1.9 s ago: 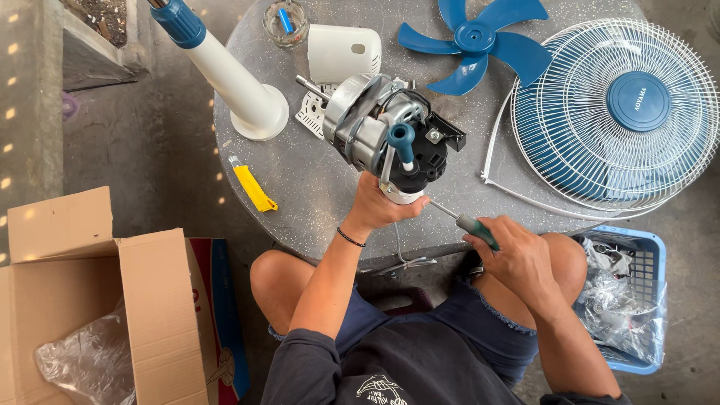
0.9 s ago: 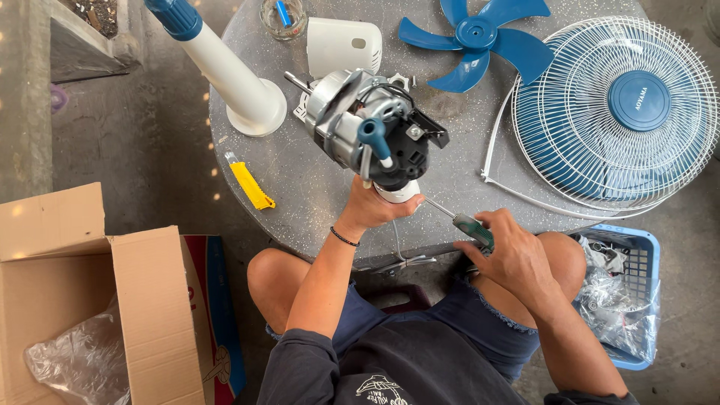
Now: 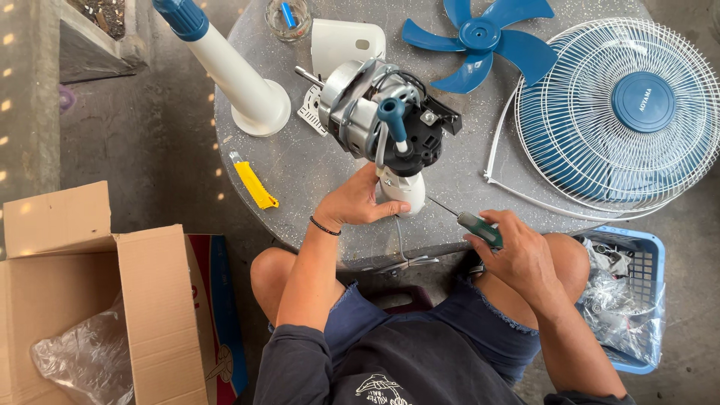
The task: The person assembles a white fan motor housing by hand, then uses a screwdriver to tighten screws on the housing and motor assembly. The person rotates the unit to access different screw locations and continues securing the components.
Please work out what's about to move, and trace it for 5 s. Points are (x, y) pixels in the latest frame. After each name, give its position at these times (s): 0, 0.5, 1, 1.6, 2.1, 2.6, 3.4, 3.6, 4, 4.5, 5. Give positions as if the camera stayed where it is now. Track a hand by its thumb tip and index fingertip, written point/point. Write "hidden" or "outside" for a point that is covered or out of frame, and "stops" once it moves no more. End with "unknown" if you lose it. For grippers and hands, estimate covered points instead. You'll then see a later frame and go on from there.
fan motor assembly with white neck housing: (382, 118) (395, 134) (406, 132) (386, 129) (386, 129) (368, 134) (357, 136) (356, 139) (354, 138) (354, 138) (347, 139)
left hand: (407, 210)/(407, 168) (416, 216)/(416, 192) (430, 206)/(426, 182) (426, 205)/(419, 181) (425, 206)/(418, 179) (422, 206)/(413, 175) (419, 204)/(410, 181) (416, 206)/(408, 181) (416, 205)/(409, 185) (416, 204)/(408, 180) (413, 202)/(406, 174)

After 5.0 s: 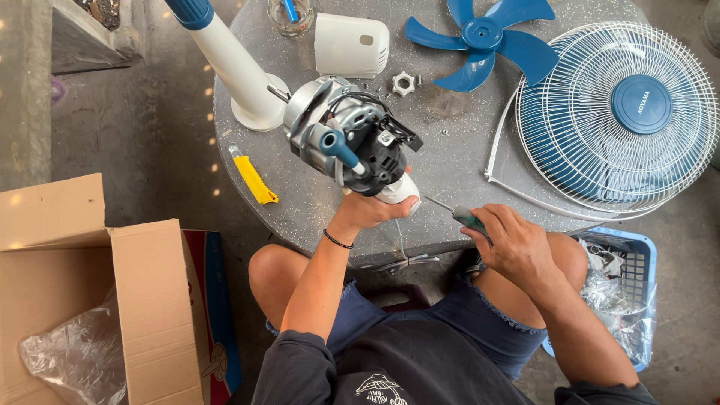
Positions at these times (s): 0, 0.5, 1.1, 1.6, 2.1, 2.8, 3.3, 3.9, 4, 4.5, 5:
fan motor assembly with white neck housing: (350, 137) (352, 141) (342, 145) (336, 144) (336, 147) (353, 152) (361, 154) (345, 145) (349, 147) (358, 143) (349, 150)
left hand: (415, 202)/(408, 174) (415, 205)/(408, 177) (412, 203)/(404, 175) (409, 201)/(401, 175) (410, 204)/(402, 176) (416, 207)/(409, 184) (418, 208)/(414, 195) (416, 202)/(407, 176) (416, 203)/(408, 177) (420, 203)/(411, 185) (416, 205)/(408, 178)
right hand: (464, 229)/(475, 212) (464, 229)/(476, 214) (463, 230)/(473, 212) (459, 230)/(469, 209) (458, 226)/(470, 213) (473, 232)/(465, 212) (465, 230)/(466, 207) (464, 224)/(464, 210) (463, 224)/(464, 210) (479, 220)/(462, 206) (478, 226)/(459, 209)

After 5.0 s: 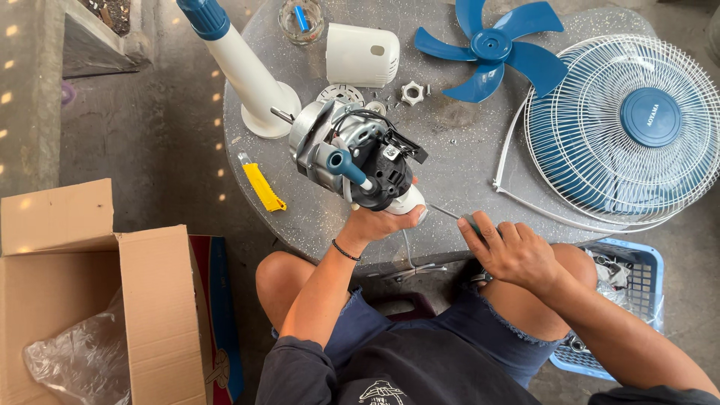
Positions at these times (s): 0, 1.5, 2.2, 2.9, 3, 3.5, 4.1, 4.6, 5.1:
fan motor assembly with white neck housing: (357, 155) (352, 168) (364, 160) (377, 148) (374, 150) (364, 156) (384, 150) (336, 140) (371, 154)
screwdriver with green and grey handle: (467, 222) (460, 225) (461, 223) (460, 220) (461, 220) (462, 224) (458, 221) (452, 218) (461, 224)
left hand: (422, 211)/(414, 184) (418, 217)/(408, 194) (421, 216)/(410, 196) (421, 214)/(404, 184) (424, 216)/(411, 191) (422, 214)/(411, 189) (422, 213)/(408, 185) (411, 207)/(393, 179) (422, 216)/(408, 191)
right hand: (482, 233)/(464, 217) (468, 240)/(464, 215) (463, 236)/(456, 217) (475, 235)/(461, 214) (479, 231)/(459, 217) (464, 235)/(461, 220) (461, 236)/(460, 213) (467, 228)/(450, 220) (470, 239)/(466, 215)

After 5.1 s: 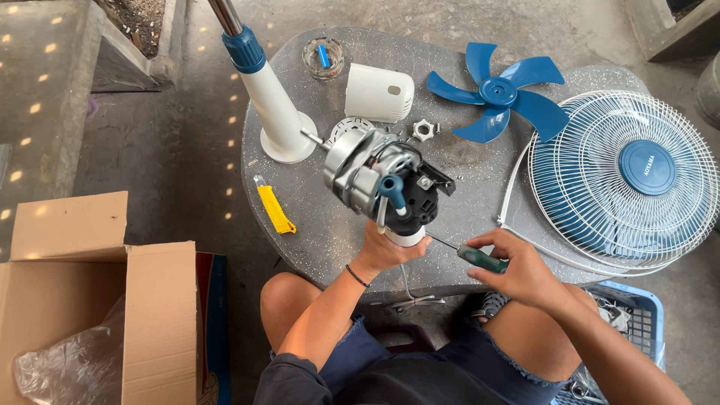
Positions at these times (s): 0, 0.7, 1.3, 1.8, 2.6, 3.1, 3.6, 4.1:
fan motor assembly with white neck housing: (384, 181) (381, 176) (405, 180) (392, 169) (388, 172) (399, 171) (381, 130) (375, 131)
screwdriver with green and grey handle: (466, 253) (463, 249) (466, 251) (466, 245) (466, 245) (468, 245) (488, 247) (460, 238)
left hand: (428, 242)/(417, 217) (428, 240)/(416, 216) (433, 243)/(427, 222) (430, 236)/(411, 200) (430, 238)/(417, 212) (432, 236)/(413, 198) (429, 229)/(400, 185) (391, 222)/(384, 186)
right hand: (474, 268)/(470, 244) (479, 263)/(461, 243) (466, 268)/(459, 242) (470, 254)/(468, 239) (467, 253)/(467, 239) (465, 257)/(471, 240) (488, 263)/(492, 238) (467, 251)/(464, 230)

